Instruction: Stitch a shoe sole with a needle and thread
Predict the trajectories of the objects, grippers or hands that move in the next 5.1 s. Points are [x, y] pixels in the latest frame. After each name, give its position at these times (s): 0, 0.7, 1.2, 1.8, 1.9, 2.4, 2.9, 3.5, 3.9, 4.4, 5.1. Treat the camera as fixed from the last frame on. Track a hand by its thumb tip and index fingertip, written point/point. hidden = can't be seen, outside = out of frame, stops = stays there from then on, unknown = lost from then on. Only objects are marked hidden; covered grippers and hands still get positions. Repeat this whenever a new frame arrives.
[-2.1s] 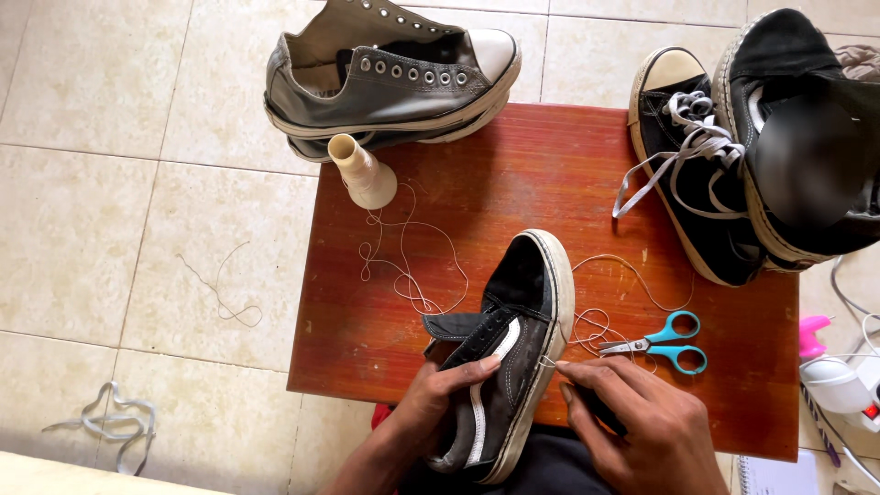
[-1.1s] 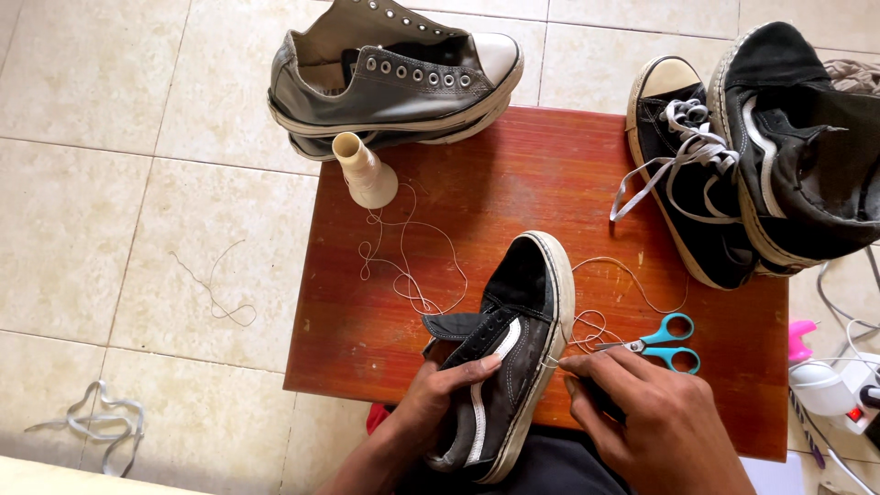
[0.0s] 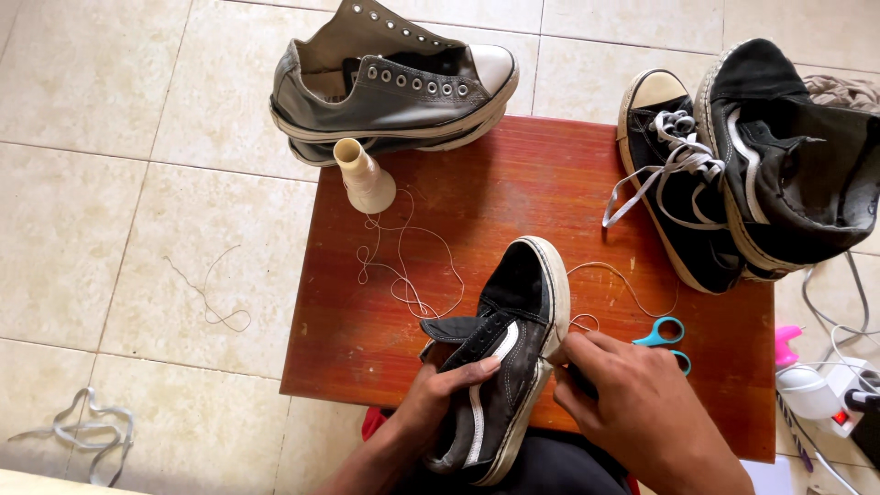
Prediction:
black sneaker with white side stripe: [505, 360] [503, 360] [504, 362] [515, 359] [523, 361] [531, 351] [532, 347] [529, 358] [525, 358] [528, 355] [509, 340]
black-handled stitching awl: [579, 381] [587, 384] [576, 379] [612, 372] [618, 375] [610, 380] [603, 377] [605, 387] [603, 389] [602, 390] [569, 398]
length of cream thread: [584, 323] [584, 323] [584, 323] [421, 338] [423, 347] [438, 338] [433, 342] [442, 343] [435, 353] [451, 361] [413, 339]
left hand: [494, 361]/[500, 337] [491, 360]/[499, 338] [493, 363]/[502, 342] [414, 352]/[445, 387] [434, 374]/[460, 391] [483, 380]/[475, 387] [487, 395]/[498, 378] [465, 414]/[474, 406] [480, 446]/[477, 448] [538, 433]/[539, 431] [472, 384]/[471, 384]
right hand: [559, 375]/[576, 374] [568, 383]/[571, 377] [555, 379]/[568, 367] [573, 370]/[578, 374] [577, 372]/[580, 371] [572, 372]/[576, 378] [568, 370]/[572, 376] [573, 377]/[572, 381] [571, 380]/[573, 383] [571, 381]/[573, 383] [538, 396]/[545, 389]

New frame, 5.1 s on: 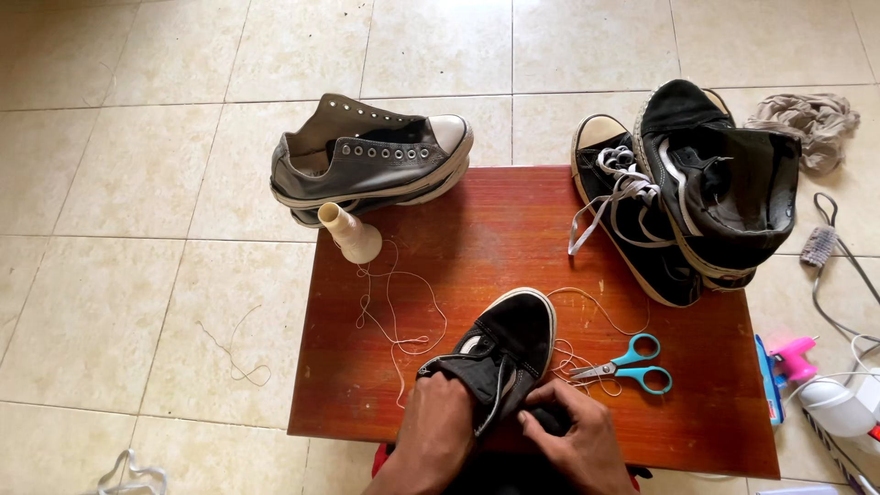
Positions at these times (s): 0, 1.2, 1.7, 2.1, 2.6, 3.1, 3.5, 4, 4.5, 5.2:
black sneaker with white side stripe: [495, 368] [481, 355] [485, 356] [483, 354] [482, 352] [483, 354] [481, 358] [480, 360] [483, 359] [447, 344]
black-handled stitching awl: [550, 418] [533, 387] [590, 402] [580, 429] [546, 397] [617, 410] [585, 394] [555, 414] [592, 423] [653, 374]
length of cream thread: [400, 371] [546, 347] [548, 380] [553, 358] [549, 356] [552, 386] [538, 384] [544, 368] [541, 389] [563, 369]
left hand: [463, 412]/[462, 413] [447, 389]/[447, 393] [456, 390]/[452, 396] [459, 406]/[449, 402] [465, 400]/[451, 403] [453, 394]/[453, 398] [435, 382]/[437, 387] [441, 376]/[439, 383] [456, 374]/[444, 386] [535, 411]/[523, 347]
right hand: [522, 418]/[527, 411] [512, 386]/[519, 382] [548, 401]/[585, 396] [535, 453]/[570, 422] [519, 387]/[523, 385] [588, 401]/[592, 417] [544, 393]/[552, 388] [516, 423]/[520, 386] [550, 414]/[560, 425] [598, 360]/[602, 368]

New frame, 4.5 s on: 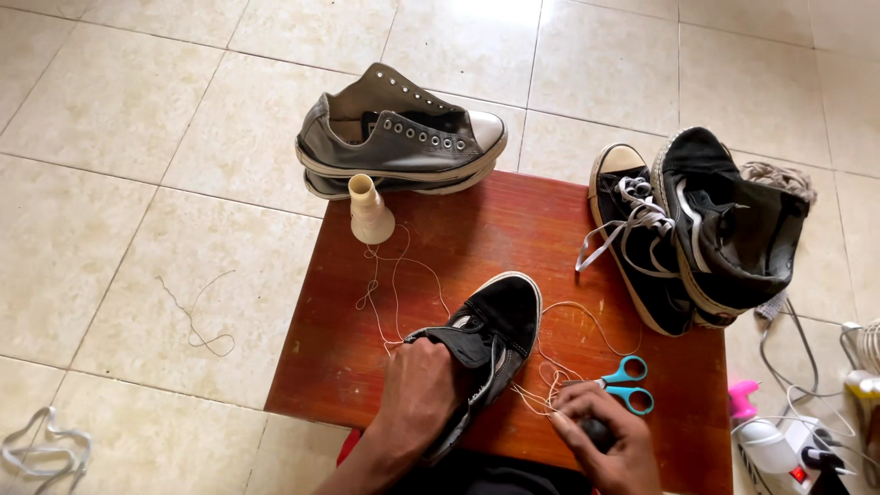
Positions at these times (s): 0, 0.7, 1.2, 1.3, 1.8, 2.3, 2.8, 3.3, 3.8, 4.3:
black sneaker with white side stripe: [480, 357] [465, 336] stops
black-handled stitching awl: [595, 432] [681, 390] [686, 397] [683, 390] [650, 394] [673, 439] outside [710, 357] [695, 368] [632, 396]
length of cream thread: [542, 393] [578, 377] [595, 373] [596, 368] [572, 352] [576, 413] [646, 347] [595, 372] [625, 331] [627, 341]
left hand: [452, 369]/[437, 379] [561, 412]/[560, 348] [565, 403]/[560, 399] [573, 407]/[570, 397] [580, 376]/[571, 378] [561, 333]/[552, 338] [562, 323]/[556, 325] [519, 289]/[519, 289] [624, 388]/[623, 352] [650, 368]/[642, 366]
right hand: [555, 418]/[562, 430] [629, 370]/[629, 379] [634, 379]/[628, 386] [632, 370]/[622, 374] [624, 363]/[603, 344] [626, 416]/[622, 420] outside/[783, 491] [658, 334]/[655, 333] [649, 344]/[647, 350] [596, 380]/[587, 372]

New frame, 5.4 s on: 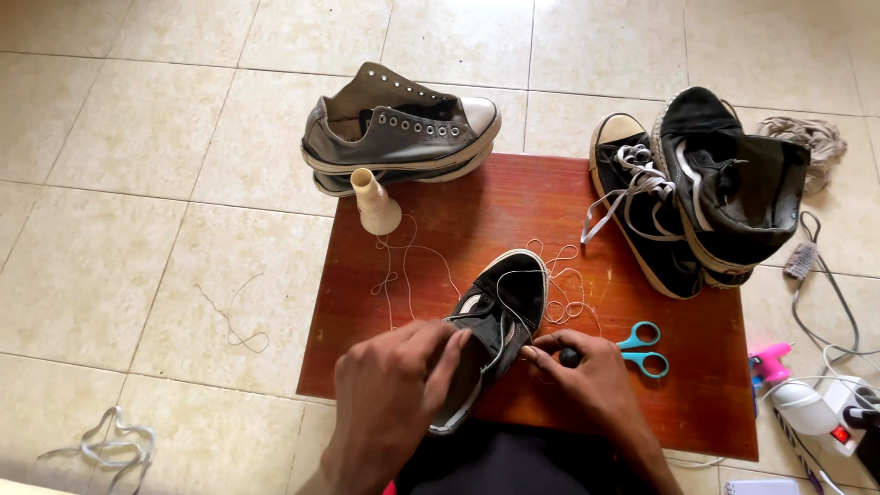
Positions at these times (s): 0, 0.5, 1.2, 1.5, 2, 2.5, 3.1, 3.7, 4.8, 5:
black-handled stitching awl: [568, 357] [595, 351] [608, 353] [609, 353] [608, 354] [607, 354] [600, 359] [622, 359] [579, 297] [609, 330]
length of cream thread: [557, 305] [554, 317] [550, 351] [546, 353] [545, 354] [545, 357] [541, 357] [557, 344] [556, 303] [556, 303]
left hand: [465, 337]/[452, 349] [451, 358]/[457, 366] [436, 361]/[422, 359] [383, 326]/[374, 330] [454, 359]/[460, 367] [468, 360]/[454, 365] [452, 354]/[446, 358] [476, 349]/[463, 345] [460, 330]/[436, 323] [526, 382]/[475, 351]
right hand: [523, 354]/[527, 355] [560, 338]/[556, 348] [584, 332]/[588, 347] [584, 333]/[587, 348] [582, 335]/[584, 350] [579, 338]/[582, 351] [571, 343]/[570, 358] [580, 336]/[588, 335] [544, 277]/[557, 289] [585, 305]/[586, 308]

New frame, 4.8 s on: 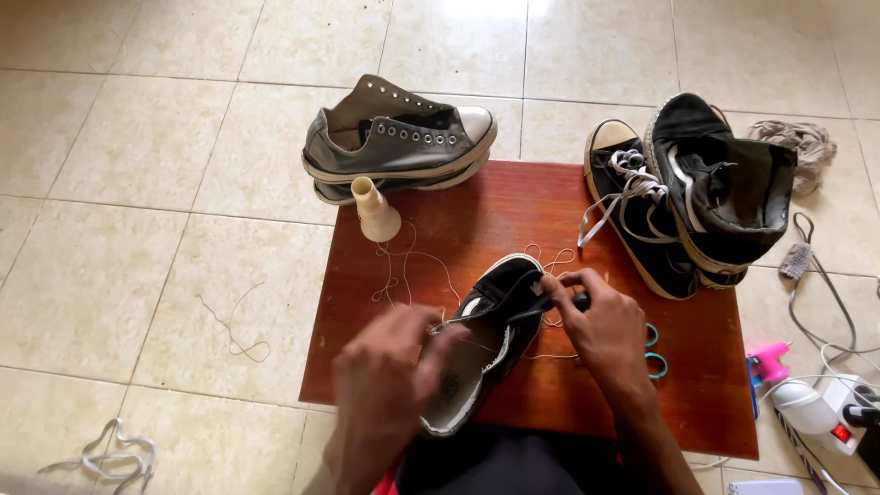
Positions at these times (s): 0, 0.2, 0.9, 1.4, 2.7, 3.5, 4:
black sneaker with white side stripe: [484, 340] [490, 335] [495, 324] [467, 335] [456, 333] [486, 327] [491, 325]
black-handled stitching awl: [580, 300] [610, 331] [581, 361] [561, 368] [533, 358] [562, 367] [546, 361]
left hand: [464, 332]/[440, 326] [530, 384]/[479, 354] [515, 358]/[495, 349] [478, 325]/[483, 315] [464, 320]/[472, 311] [505, 343]/[492, 345] [511, 348]/[495, 348]
right hand: [545, 280]/[558, 293] [586, 307]/[587, 311] [572, 359]/[566, 347] [535, 362]/[535, 345] [507, 350]/[506, 335] [539, 364]/[541, 363] [523, 354]/[528, 354]

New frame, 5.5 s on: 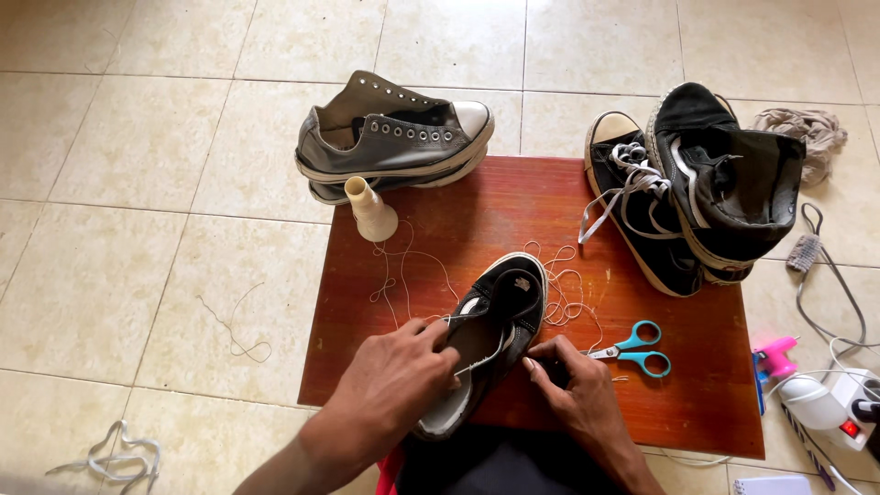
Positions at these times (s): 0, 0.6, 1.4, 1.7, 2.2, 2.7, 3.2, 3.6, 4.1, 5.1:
black-handled stitching awl: [553, 370] [551, 370] [549, 368] [547, 367] [548, 367] [549, 367] [561, 373] [605, 375] [592, 390] [591, 390]
length of cream thread: [474, 366] [494, 361] [419, 305] [419, 304] [419, 305] [415, 309] [428, 314] [553, 361] [543, 372] [546, 363]
left hand: [458, 383]/[440, 376] [478, 388]/[483, 380] [486, 349]/[487, 350] [494, 351]/[489, 350] [497, 351]/[492, 348] [490, 352]/[488, 353] [489, 350]/[485, 356] [485, 352]/[484, 356] [494, 352]/[482, 351] [462, 344]/[469, 346]
right hand: [527, 363]/[532, 364] [527, 364]/[533, 360] [525, 362]/[531, 361] [524, 364]/[532, 359] [524, 362]/[532, 362] [527, 365]/[533, 358] [531, 372]/[561, 369] [568, 379]/[604, 376] [549, 389]/[564, 376] [577, 369]/[567, 377]

